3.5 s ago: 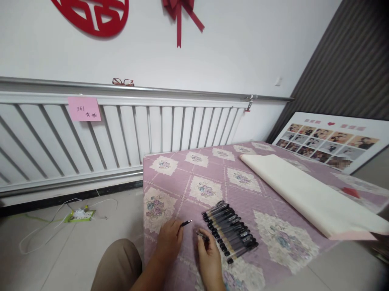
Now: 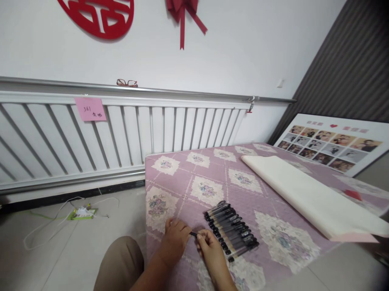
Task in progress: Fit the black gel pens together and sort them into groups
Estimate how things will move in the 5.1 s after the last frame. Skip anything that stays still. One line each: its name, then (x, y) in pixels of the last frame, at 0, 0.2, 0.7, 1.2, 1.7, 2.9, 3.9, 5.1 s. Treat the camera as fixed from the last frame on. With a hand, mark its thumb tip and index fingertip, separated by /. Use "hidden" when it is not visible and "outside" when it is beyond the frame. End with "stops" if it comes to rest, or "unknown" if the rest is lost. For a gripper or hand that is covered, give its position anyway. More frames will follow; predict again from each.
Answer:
black gel pen: (193, 234) (192, 233) (192, 233) (192, 232) (181, 236) (171, 232) (168, 233) (168, 213)
left hand: (189, 232)/(191, 233) (189, 232)/(191, 233) (189, 233)/(191, 234) (189, 232)/(191, 231) (191, 237)/(194, 236) (183, 230)/(185, 230) (179, 233)/(181, 228) (174, 212)/(176, 212)
right hand: (197, 232)/(197, 236) (197, 231)/(197, 240) (198, 234)/(197, 235) (201, 234)/(201, 231) (197, 235)/(194, 233) (200, 233)/(194, 230) (195, 231)/(192, 231) (184, 216)/(180, 214)

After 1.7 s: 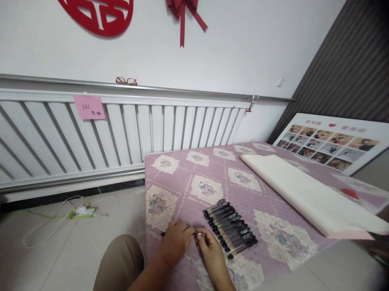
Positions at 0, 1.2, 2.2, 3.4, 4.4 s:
black gel pen: (181, 234) (171, 230) (168, 231) (168, 211) (168, 212)
left hand: (191, 235)/(194, 233) (183, 228)/(185, 229) (179, 231)/(181, 226) (174, 210)/(176, 211) (173, 211)/(179, 207)
right hand: (196, 233)/(194, 231) (200, 231)/(194, 228) (195, 229)/(192, 229) (184, 214)/(180, 213) (193, 219)/(189, 214)

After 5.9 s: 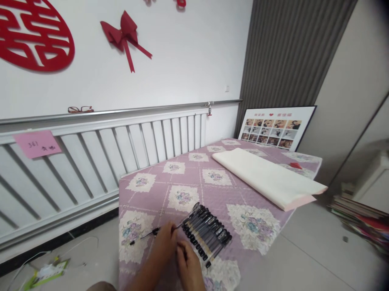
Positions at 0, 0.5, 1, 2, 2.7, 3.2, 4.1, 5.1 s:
black gel pen: (184, 221) (167, 253) (167, 258) (168, 258) (166, 257) (168, 256) (165, 255) (165, 260)
clear and black pen cap: (195, 209) (174, 251) (172, 254) (172, 254) (172, 249) (174, 248) (170, 247) (174, 261)
left hand: (174, 230)/(176, 231) (160, 260)/(164, 255) (162, 259)/(166, 260) (164, 261)/(166, 263) (162, 261)/(166, 257) (163, 261)/(167, 259) (161, 258)/(165, 259) (163, 264)/(163, 268)
right hand: (179, 248)/(175, 244) (175, 247)/(174, 244) (172, 250)/(172, 250) (171, 249)/(172, 253) (166, 245)/(170, 256) (167, 244)/(171, 253) (165, 249)/(168, 256) (166, 260)/(166, 265)

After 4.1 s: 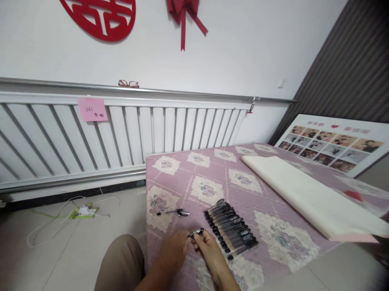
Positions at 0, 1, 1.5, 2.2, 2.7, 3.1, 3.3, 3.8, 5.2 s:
black gel pen: (189, 236) (188, 240) (186, 239) (188, 240) (185, 232) (184, 230) (184, 229) (181, 225) (177, 223)
clear and black pen cap: (198, 232) (200, 245) (200, 243) (201, 241) hidden hidden hidden hidden hidden
left hand: (187, 238)/(190, 240) (187, 243)/(186, 246) (184, 245)/(184, 246) (183, 241)/(184, 241) (179, 234)/(182, 234) (178, 231)/(181, 233) (179, 230)/(181, 231) (176, 226)/(180, 225) (175, 224)/(179, 224)
right hand: (194, 232)/(194, 239) (192, 241)/(192, 245) (186, 240)/(190, 252) (201, 245)/(199, 244) (193, 226)/(195, 237) (188, 225)/(191, 236) (188, 227)/(189, 230) (186, 223)/(187, 226) (184, 221)/(186, 228)

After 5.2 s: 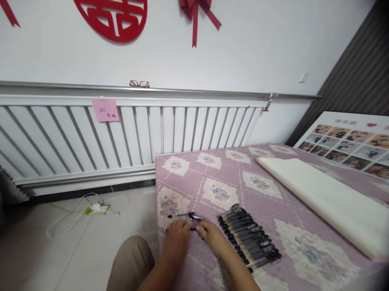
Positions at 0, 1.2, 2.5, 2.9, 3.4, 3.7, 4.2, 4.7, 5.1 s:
black gel pen: (190, 229) (182, 228) (181, 227) (179, 226) (180, 228) stops
clear and black pen cap: hidden (205, 227) hidden (181, 223) (192, 226) stops
black gel pen: (265, 263) (265, 263) (265, 263) (265, 263) (265, 263) (265, 263) (265, 263) (261, 266) (236, 251)
clear and black pen cap: hidden hidden hidden hidden hidden hidden hidden (280, 261) (251, 245)
left hand: (187, 229)/(191, 229) (195, 226)/(195, 228) (186, 227)/(188, 225) (180, 227)/(179, 217) (186, 231)/(190, 222) (189, 235)/(195, 232) (212, 253)/(217, 251) (256, 276)/(257, 274) (232, 262)/(235, 264)
right hand: (197, 227)/(199, 235) (201, 227)/(199, 228) (193, 215)/(187, 212) (188, 217)/(182, 212) (207, 255)/(202, 253) (210, 255)/(203, 253) (254, 248)/(248, 243) (310, 261)/(303, 258) (293, 253)/(284, 248)

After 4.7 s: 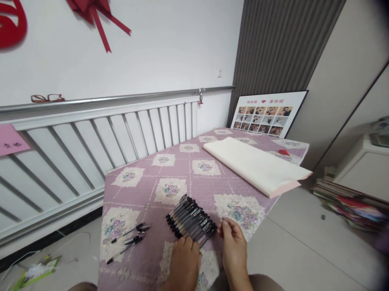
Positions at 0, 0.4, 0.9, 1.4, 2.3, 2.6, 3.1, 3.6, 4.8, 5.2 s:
black gel pen: (205, 239) (183, 238) (151, 260) (148, 258) (142, 261) (142, 261) (148, 262) stops
clear and black pen cap: (213, 229) (189, 227) (158, 243) (156, 247) (160, 243) (155, 244) (157, 236) stops
left hand: (197, 253)/(199, 250) (174, 253)/(178, 253) (144, 272)/(150, 262) (144, 264)/(150, 257) (135, 268)/(144, 262) (136, 268)/(145, 260) (142, 267)/(150, 257) (143, 267)/(149, 263) stops
right hand: (223, 220)/(222, 219) (210, 220)/(209, 218) (153, 246)/(155, 253) (150, 250)/(148, 253) (159, 245)/(158, 242) (157, 247)/(153, 243) (151, 250)/(154, 266) (151, 256)/(151, 265) stops

